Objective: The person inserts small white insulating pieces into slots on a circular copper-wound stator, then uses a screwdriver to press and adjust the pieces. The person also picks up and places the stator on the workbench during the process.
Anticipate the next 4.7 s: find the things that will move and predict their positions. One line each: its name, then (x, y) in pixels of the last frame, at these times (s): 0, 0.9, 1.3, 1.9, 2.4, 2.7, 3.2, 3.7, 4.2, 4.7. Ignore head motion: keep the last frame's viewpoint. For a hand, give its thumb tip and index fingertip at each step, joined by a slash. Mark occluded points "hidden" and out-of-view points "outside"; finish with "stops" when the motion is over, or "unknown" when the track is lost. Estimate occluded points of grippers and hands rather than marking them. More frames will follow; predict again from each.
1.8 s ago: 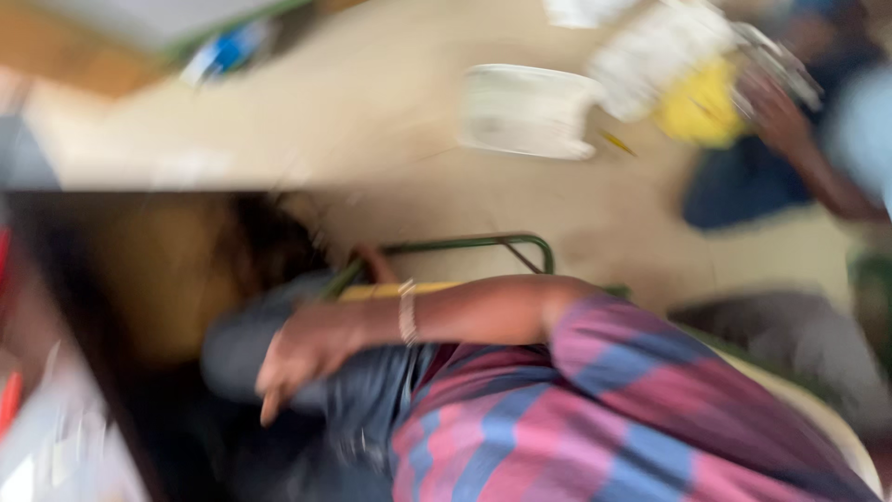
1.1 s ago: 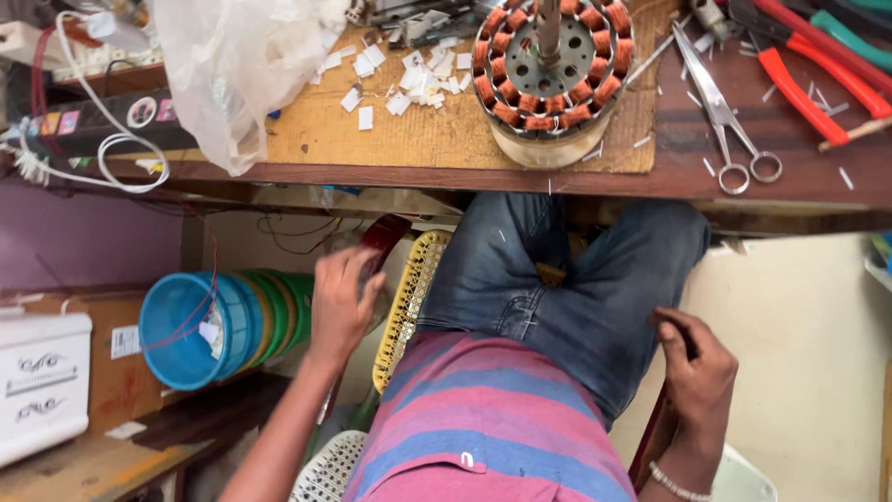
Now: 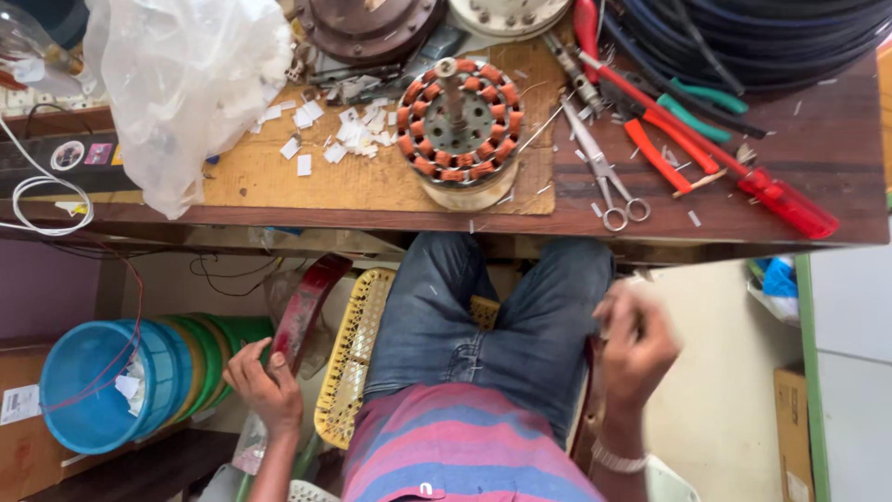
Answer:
copper-wound stator: (459, 121) (459, 121) (427, 120) (418, 119) (419, 121) (419, 117) (415, 119) (419, 109) (411, 106) (412, 107)
green-handled screwdriver: hidden (479, 74) (596, 165) (538, 179) (523, 183) (526, 182) (542, 146) (603, 182) (570, 182) (533, 178)
left hand: (280, 350)/(267, 339) (386, 285)/(379, 277) (432, 193)/(430, 154) (450, 185)/(457, 133) (454, 184)/(461, 137) (454, 184)/(460, 137) (450, 189)/(458, 144) (341, 194)/(306, 161) (403, 140)/(361, 84) (356, 126)/(322, 77)
right hand: (616, 290)/(610, 284) (485, 101)/(489, 70) (576, 158)/(597, 152) (526, 169)/(537, 167) (501, 151)/(516, 163) (506, 150)/(519, 162) (519, 127)/(527, 134) (595, 174)/(607, 158) (556, 177)/(567, 164) (522, 175)/(535, 164)

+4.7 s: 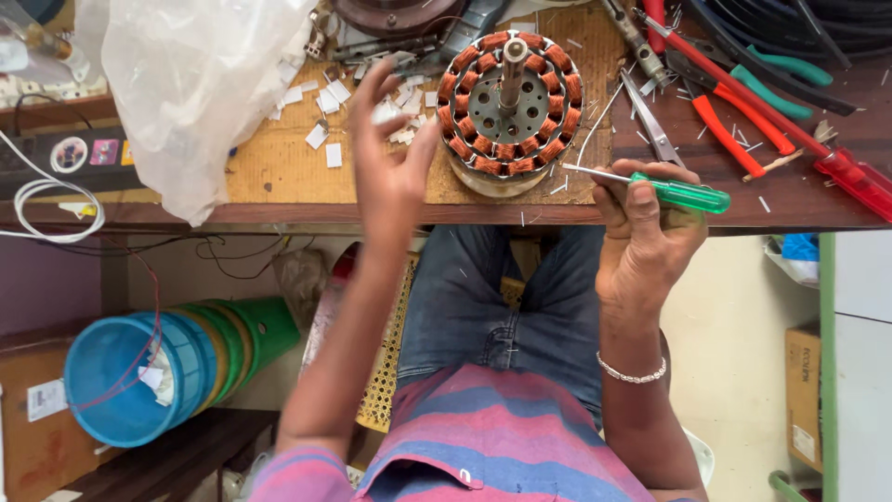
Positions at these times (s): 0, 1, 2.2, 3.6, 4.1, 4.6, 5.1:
copper-wound stator: (509, 103) (501, 111) (496, 101) (491, 96) (489, 99) stops
green-handled screwdriver: (648, 185) (618, 223) (674, 158) (627, 170) (590, 218) (675, 155) (642, 150)
left hand: (444, 128)/(400, 68) (539, 195)/(556, 147) (482, 143)/(415, 94) (539, 174)/(549, 133) (537, 177)/(543, 135) (534, 184)/(540, 116) (536, 183)/(556, 122)
right hand: (639, 183)/(647, 168) (591, 200)/(614, 194) (688, 151)/(682, 139) (605, 159)/(616, 144) (565, 197)/(582, 191) (658, 141)/(653, 132) (618, 136)/(624, 128)

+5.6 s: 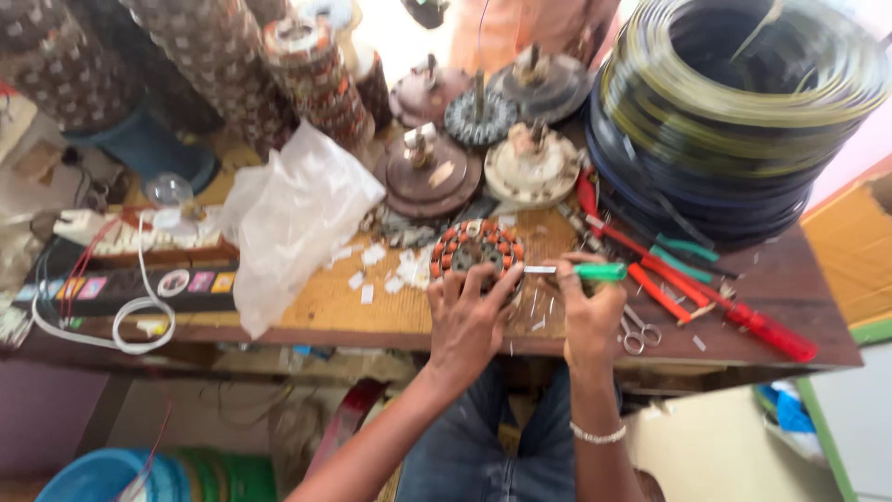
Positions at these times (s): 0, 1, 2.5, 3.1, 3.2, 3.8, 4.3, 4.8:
copper-wound stator: (477, 259) (471, 270) (478, 264) (493, 255) (490, 259) (499, 251) (492, 253) (491, 250)
green-handled screwdriver: (574, 271) (631, 289) (614, 292) (608, 324) (602, 328) (561, 353) stops
left hand: (511, 308)/(518, 265) (504, 320)/(511, 276) (459, 271)/(458, 236) (488, 314)/(484, 286) (499, 316)/(500, 282) (503, 306)/(519, 281) (502, 308)/(512, 282) (500, 305)/(509, 282)
right hand: (564, 264)/(565, 256) (615, 285)/(607, 282) (594, 288)/(592, 283) (596, 309)/(590, 302) (592, 308)/(586, 301) (536, 316)/(553, 312) (524, 327)/(543, 322) (519, 319)/(537, 318)

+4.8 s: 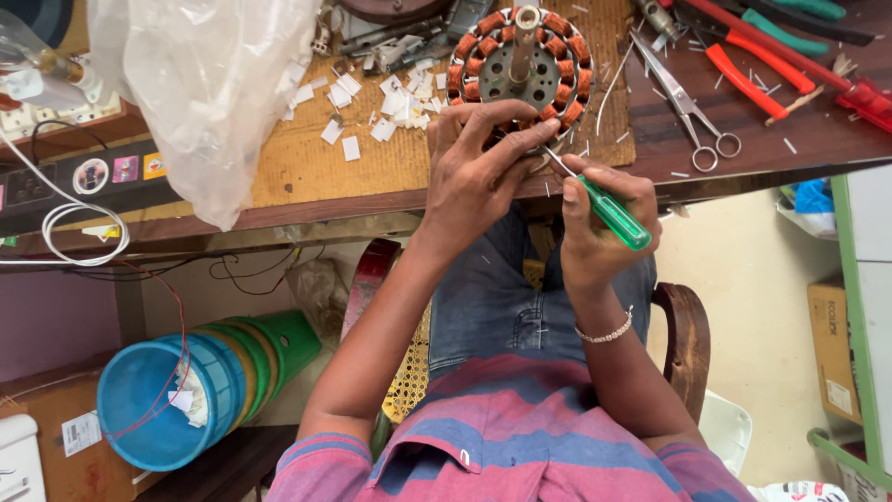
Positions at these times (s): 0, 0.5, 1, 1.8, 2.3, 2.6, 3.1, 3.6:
green-handled screwdriver: (596, 198) (645, 169) (623, 165) (657, 124) (638, 109) (640, 101) (670, 73) (511, 42)
left hand: (538, 162)/(553, 125) (540, 164)/(563, 120) (543, 166)/(581, 111) (536, 164)/(585, 88) (538, 166)/(590, 90) (537, 166)/(590, 90) (500, 194)/(534, 160) (345, 360)/(315, 336)
right hand: (572, 180)/(596, 172) (645, 146)/(650, 143) (619, 146)/(633, 137) (678, 107)/(672, 100) (659, 95)/(657, 84) (660, 80)/(656, 71) (671, 42)/(663, 43) (728, 310)/(733, 309)

